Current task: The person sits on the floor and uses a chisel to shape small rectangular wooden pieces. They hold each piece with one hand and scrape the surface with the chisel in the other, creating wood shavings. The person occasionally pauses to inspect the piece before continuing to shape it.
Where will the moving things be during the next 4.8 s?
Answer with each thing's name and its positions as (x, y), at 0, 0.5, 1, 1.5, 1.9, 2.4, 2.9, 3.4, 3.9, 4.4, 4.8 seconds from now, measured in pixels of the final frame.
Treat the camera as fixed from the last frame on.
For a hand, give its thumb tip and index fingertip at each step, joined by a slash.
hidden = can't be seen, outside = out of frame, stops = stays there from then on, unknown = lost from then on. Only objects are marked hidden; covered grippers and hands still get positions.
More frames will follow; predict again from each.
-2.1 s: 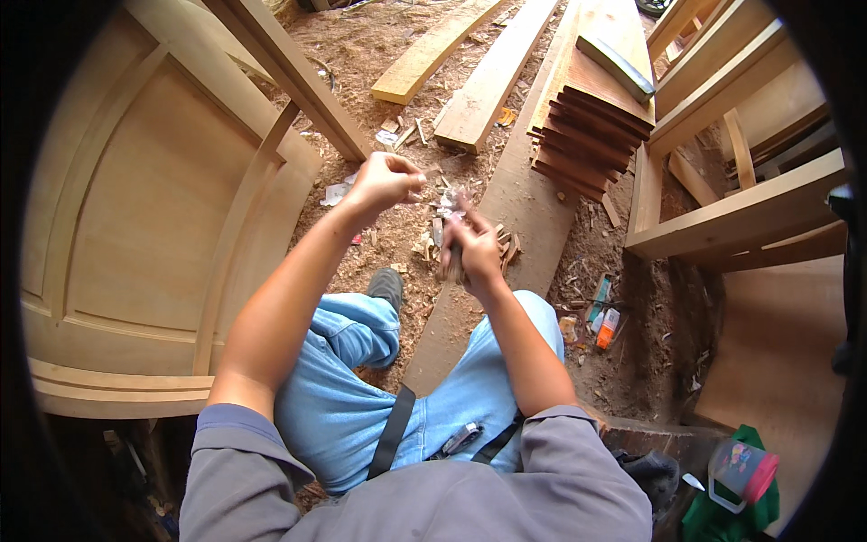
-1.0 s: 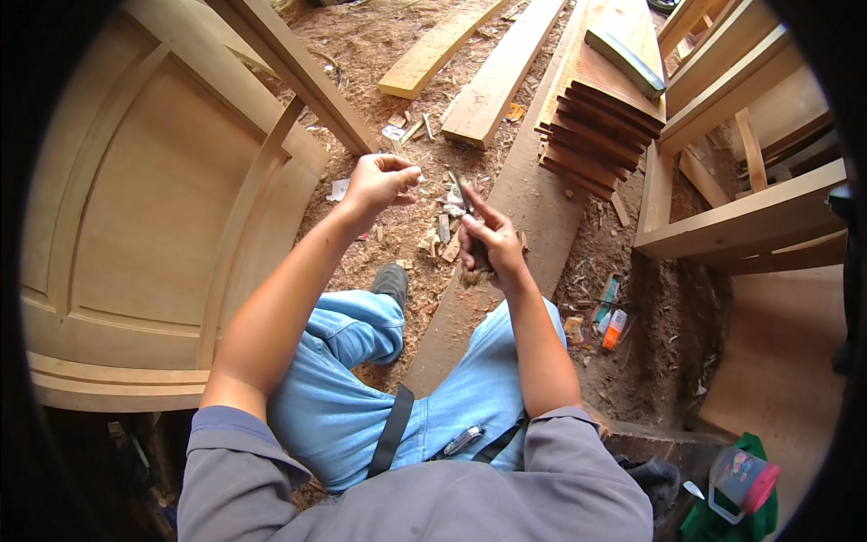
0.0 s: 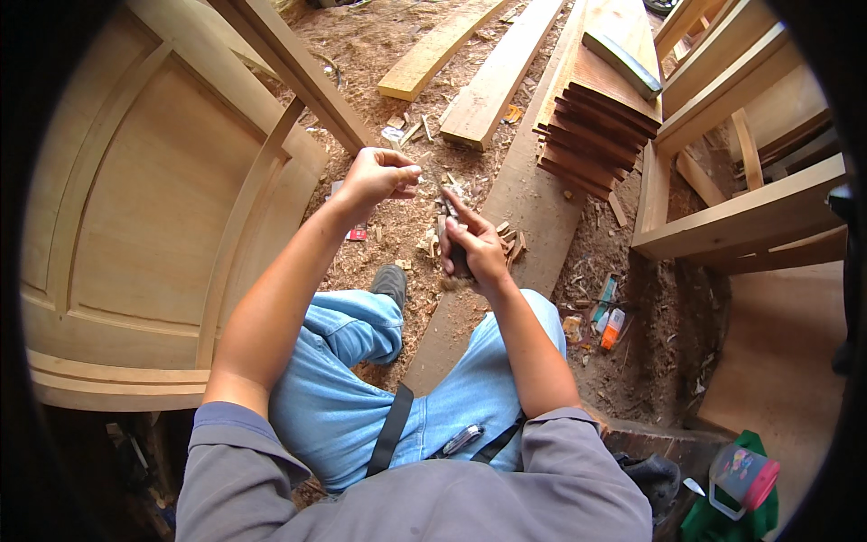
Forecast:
metal chisel with dark handle: (451, 224) (454, 213) (514, 218) (453, 217) (460, 219) (501, 229) (456, 215) (523, 229) (445, 219) (506, 222) (455, 219)
small thin wooden peg: (420, 178) (418, 153) (445, 185) (422, 158) (440, 162) (443, 171) (422, 165) (442, 172) (417, 166) (422, 162) (428, 162)
left hand: (425, 179)/(422, 182) (416, 158)/(419, 164) (433, 187)/(434, 187) (416, 159)/(420, 160) (435, 166)/(434, 158) (424, 176)/(429, 175) (414, 167)/(415, 166) (430, 176)/(433, 175) (408, 166)/(411, 165) (414, 164)/(415, 158) (418, 162)/(417, 161)
right hand: (465, 214)/(460, 191) (451, 223)/(451, 188) (515, 199)/(525, 185) (449, 230)/(450, 194) (456, 229)/(456, 194) (500, 209)/(506, 198) (457, 217)/(451, 190) (526, 212)/(532, 207) (448, 220)/(441, 196) (508, 207)/(513, 191) (456, 223)/(452, 195)

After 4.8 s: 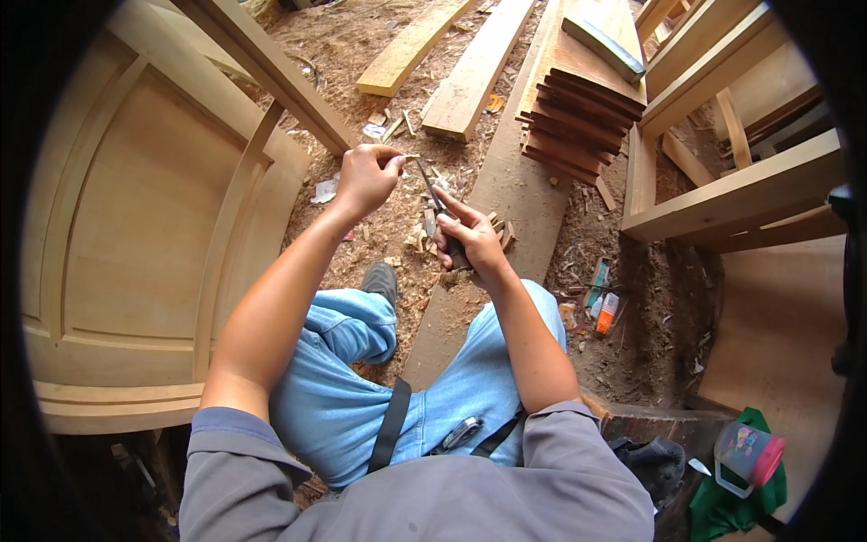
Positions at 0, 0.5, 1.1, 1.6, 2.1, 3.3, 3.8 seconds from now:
metal chisel with dark handle: (442, 213) (483, 219) (434, 210) (461, 211) (420, 218) (510, 216) (426, 217)
right hand: (443, 217)/(436, 188) (489, 198)/(495, 181) (443, 210)/(442, 184) (456, 208)/(457, 179) (432, 208)/(433, 190) (500, 204)/(508, 196) (425, 222)/(419, 197)

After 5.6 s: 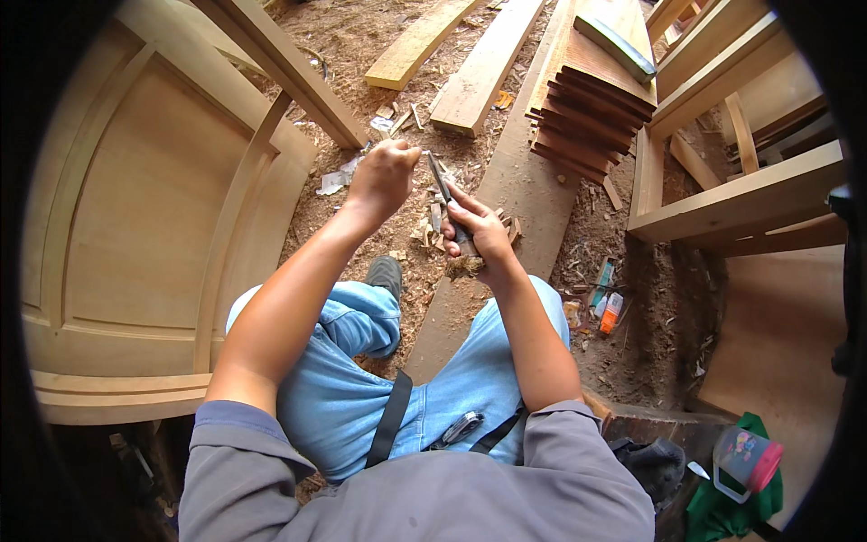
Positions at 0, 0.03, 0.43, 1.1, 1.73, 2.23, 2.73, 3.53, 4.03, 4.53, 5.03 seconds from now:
metal chisel with dark handle: (450, 206) (448, 205) (445, 217) (446, 199) (454, 204) (437, 209) (488, 208) (520, 203) (433, 209) (500, 206) (435, 202)
small thin wooden peg: (421, 152) (420, 152) (409, 159) (415, 145) (405, 145) (412, 156) (415, 151) (438, 181) (413, 151) (421, 158) (414, 149)
left hand: (412, 160)/(413, 160) (410, 160)/(412, 159) (401, 168)/(407, 167) (410, 145)/(414, 151) (401, 145)/(404, 152) (409, 157)/(410, 160) (411, 157)/(411, 159) (427, 179)/(427, 176) (407, 154)/(404, 152) (415, 163)/(415, 165) (409, 157)/(408, 160)
right hand: (451, 205)/(442, 184) (450, 205)/(441, 183) (450, 204)/(449, 190) (447, 209)/(443, 179) (459, 204)/(458, 176) (431, 216)/(430, 189) (494, 194)/(498, 178) (518, 186)/(525, 177) (432, 212)/(425, 188) (504, 191)/(511, 175) (444, 203)/(442, 180)

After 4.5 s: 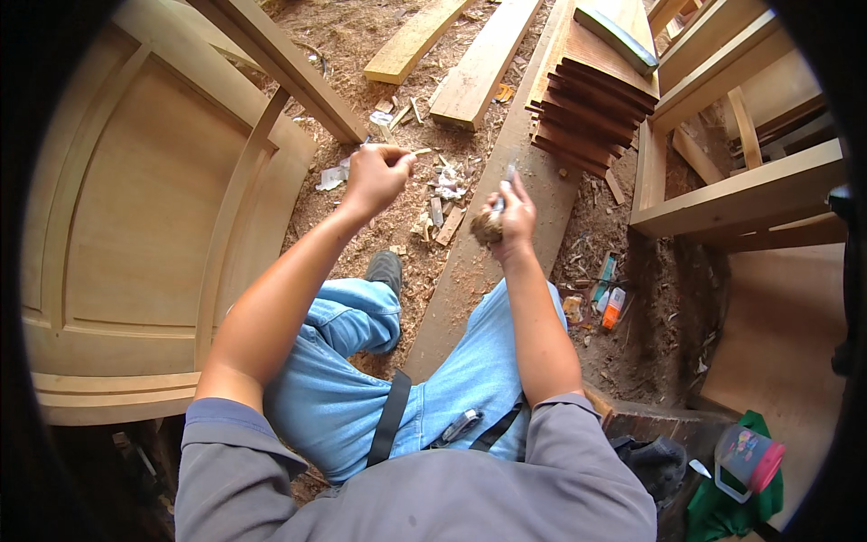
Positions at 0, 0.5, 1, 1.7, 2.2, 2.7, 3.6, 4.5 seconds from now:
metal chisel with dark handle: (500, 201) (433, 197) (455, 190) (482, 207) (445, 193) (463, 193) (446, 199) (438, 202)
right hand: (504, 185)/(511, 169) (443, 198)/(440, 175) (452, 198)/(454, 171) (485, 190)/(492, 168) (459, 192)/(463, 171) (459, 193)/(463, 168) (446, 209)/(442, 179) (437, 209)/(433, 182)

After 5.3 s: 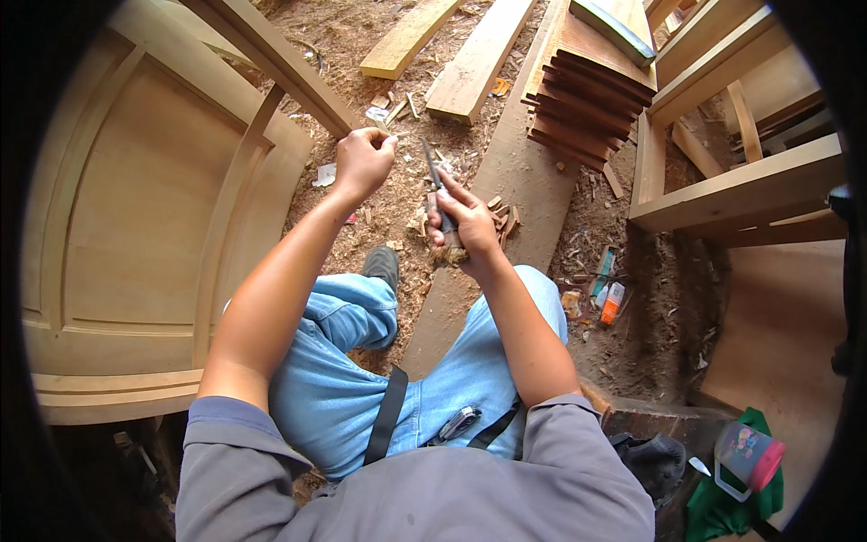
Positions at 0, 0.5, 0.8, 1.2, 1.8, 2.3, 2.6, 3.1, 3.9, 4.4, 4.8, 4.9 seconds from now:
metal chisel with dark handle: (439, 194) (422, 196) (495, 196) (422, 197) (496, 196) (424, 199) (449, 198) (463, 186) (514, 196) (430, 194) (507, 199) (490, 200)
small thin wooden peg: (397, 137) (405, 143) (403, 150) (403, 143) (401, 145) (401, 144) (420, 138) (423, 132) (421, 142) (405, 146) (420, 136) (415, 130)
left hand: (393, 137)/(390, 146) (400, 147)/(394, 152) (399, 146)/(400, 154) (398, 143)/(400, 150) (401, 148)/(400, 155) (400, 147)/(400, 152) (419, 144)/(417, 148) (420, 138)/(421, 144) (419, 149)/(419, 156) (403, 148)/(402, 153) (417, 141)/(417, 149) (414, 136)/(415, 146)
right hand: (441, 195)/(437, 170) (434, 183)/(430, 170) (500, 183)/(509, 169) (423, 205)/(417, 178) (501, 181)/(509, 167) (423, 204)/(419, 179) (459, 182)/(457, 167) (461, 191)/(462, 166) (518, 182)/(526, 170) (428, 202)/(424, 175) (510, 183)/(518, 172) (493, 183)/(500, 166)

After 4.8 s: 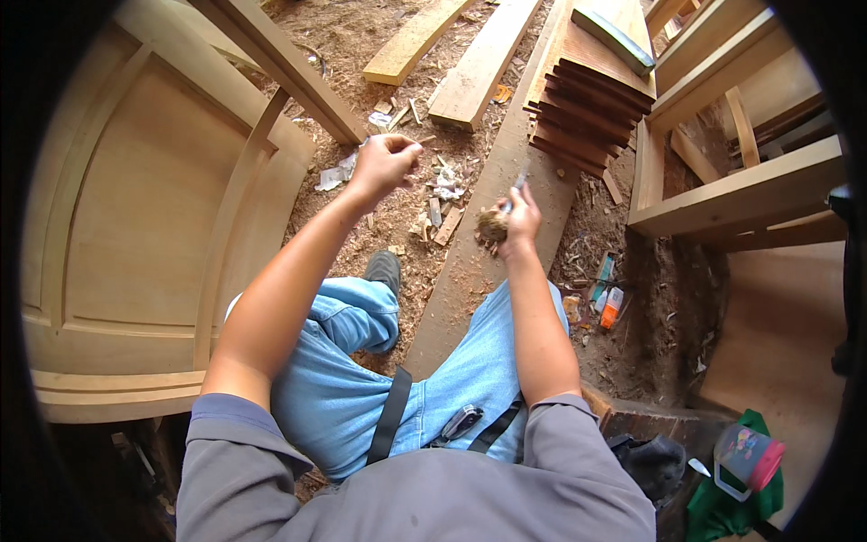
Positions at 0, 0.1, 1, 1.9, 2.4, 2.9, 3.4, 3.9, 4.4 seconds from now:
metal chisel with dark handle: (508, 205) (492, 205) (467, 199) (532, 247) (538, 307) (522, 266) (493, 280) stops
small thin wooden peg: (424, 141) (420, 135) (410, 158) (434, 239) (463, 244) (488, 255) stops
left hand: (421, 146)/(422, 153) (418, 141)/(419, 151) (401, 154)/(405, 167) (428, 240)/(427, 235) (459, 247)/(462, 243) (484, 258)/(487, 253) (481, 255)/(483, 251) stops
right hand: (512, 189)/(519, 177) (495, 188)/(501, 172) (463, 193)/(468, 178) (518, 253)/(535, 223) (540, 325)/(544, 298) (510, 280)/(524, 260) (482, 295)/(494, 271) (478, 295)/(488, 269) (477, 295)/(487, 269)

